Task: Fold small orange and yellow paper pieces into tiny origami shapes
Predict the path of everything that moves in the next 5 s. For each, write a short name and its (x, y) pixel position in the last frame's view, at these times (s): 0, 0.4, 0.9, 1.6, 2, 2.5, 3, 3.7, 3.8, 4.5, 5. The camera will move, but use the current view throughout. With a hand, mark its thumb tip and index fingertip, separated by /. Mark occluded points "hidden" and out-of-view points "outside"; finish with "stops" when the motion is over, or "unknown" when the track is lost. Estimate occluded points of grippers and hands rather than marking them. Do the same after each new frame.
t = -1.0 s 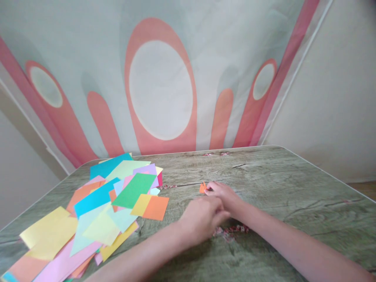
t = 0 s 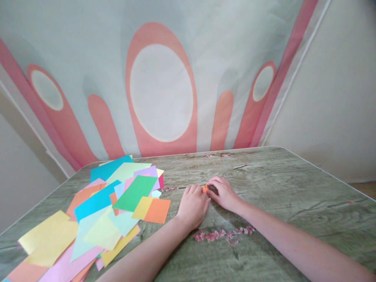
small orange origami piece: (205, 189) (204, 191) (203, 191) (204, 191) (203, 189) (204, 190) (204, 190) (206, 195) (206, 195) (204, 195) (202, 197)
left hand: (210, 200)/(208, 198) (202, 195)/(196, 188) (202, 195)/(201, 194) (203, 196)/(203, 191) (202, 195)/(200, 192) (201, 192)/(201, 192) (201, 192)/(203, 193) (202, 198)/(204, 198) (202, 197)/(204, 198) (202, 197)/(202, 198) (204, 196)/(206, 197)
right hand: (209, 191)/(208, 186) (209, 192)/(209, 191) (208, 195)/(208, 190) (206, 197)/(208, 198) (209, 191)/(208, 191) (209, 190)/(209, 191) (209, 191)/(208, 193) (206, 196)/(207, 198) (206, 196)/(208, 198) (208, 195)/(205, 194) (206, 194)/(204, 194)

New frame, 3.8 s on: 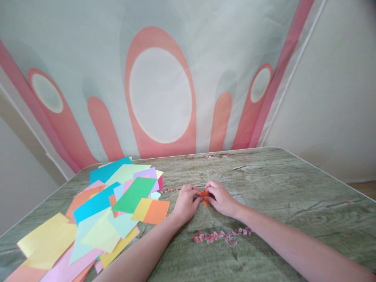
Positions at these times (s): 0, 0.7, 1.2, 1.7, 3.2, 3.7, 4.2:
right hand: (205, 197)/(207, 199) (207, 196)/(204, 195) (205, 195)/(203, 195) (206, 193)/(205, 194) (205, 193)/(204, 196) (207, 191)/(207, 194) (208, 190)/(208, 192)

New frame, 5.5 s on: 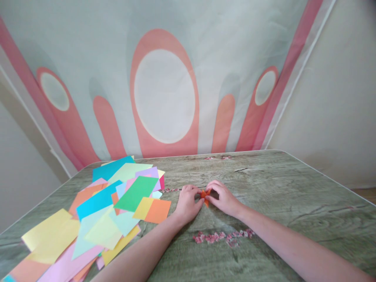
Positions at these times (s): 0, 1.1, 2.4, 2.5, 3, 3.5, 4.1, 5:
small orange origami piece: (205, 196) (207, 195) (207, 196) (207, 195) (207, 195) (210, 194) (210, 195) (241, 165)
left hand: (202, 200)/(204, 196) (203, 200)/(204, 195) (203, 200)/(205, 196) (203, 200)/(205, 196) (204, 199)/(205, 199) (203, 199)/(205, 198) (193, 199)/(206, 193) (196, 196)/(205, 194)
right hand: (207, 197)/(206, 194) (214, 192)/(209, 184) (212, 194)/(206, 185) (212, 194)/(206, 185) (212, 194)/(206, 186) (214, 192)/(212, 186) (204, 196)/(211, 195) (242, 168)/(244, 170)

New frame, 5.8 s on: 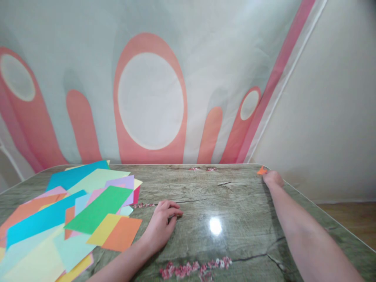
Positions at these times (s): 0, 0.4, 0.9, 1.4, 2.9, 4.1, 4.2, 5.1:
small yellow paper: (105, 230) (105, 230) (105, 230) (105, 230) (101, 242) (105, 205) (106, 192) (179, 229)
flat orange paper square: (122, 234) (122, 234) (122, 234) (122, 234) (122, 234) (116, 245) (109, 242) (104, 237)
left hand: (175, 216)/(183, 217) (175, 216)/(183, 217) (175, 217)/(183, 218) (176, 222)/(186, 222) (104, 237)/(110, 221) (100, 206)/(99, 202) (102, 194)/(98, 193) (176, 230)/(176, 212)
right hand: (263, 173)/(266, 174) (262, 171)/(266, 173) (260, 172)/(264, 174) (240, 186)/(244, 190) (189, 243)/(194, 246) outside/(127, 256) outside/(117, 252) (190, 235)/(183, 235)

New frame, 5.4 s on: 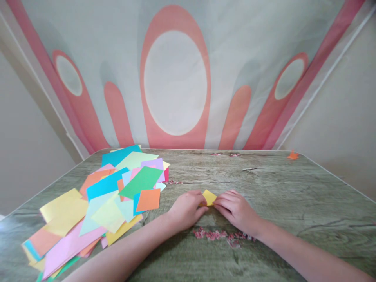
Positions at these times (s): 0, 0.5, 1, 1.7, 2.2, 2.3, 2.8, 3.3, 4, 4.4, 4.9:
left hand: (209, 211)/(206, 208) (201, 200)/(204, 192) (226, 235)/(214, 203) (206, 206)/(211, 199) (205, 202)/(209, 202) (206, 203)/(208, 203) (205, 202)/(205, 204) (205, 201)/(206, 200) stops
right hand: (217, 207)/(214, 208) (214, 195)/(215, 199) (214, 195)/(214, 197) (216, 195)/(213, 192) (216, 194)/(213, 191) (215, 194)/(213, 191) (218, 198)/(214, 196) (218, 201)/(212, 201) stops

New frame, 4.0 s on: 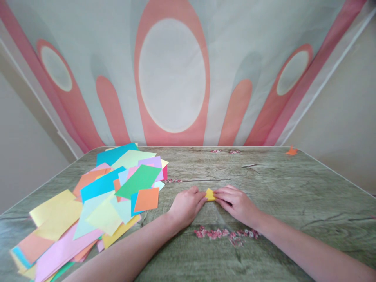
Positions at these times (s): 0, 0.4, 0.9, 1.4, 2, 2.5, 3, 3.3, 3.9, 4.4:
left hand: (206, 198)/(206, 197) (206, 201)/(207, 196) (206, 200)/(208, 196) (205, 202)/(208, 195) (210, 204)/(210, 199) (210, 205)/(215, 199) (210, 206)/(215, 198) (210, 207)/(215, 199) (210, 207)/(214, 198) (207, 203)/(213, 198)

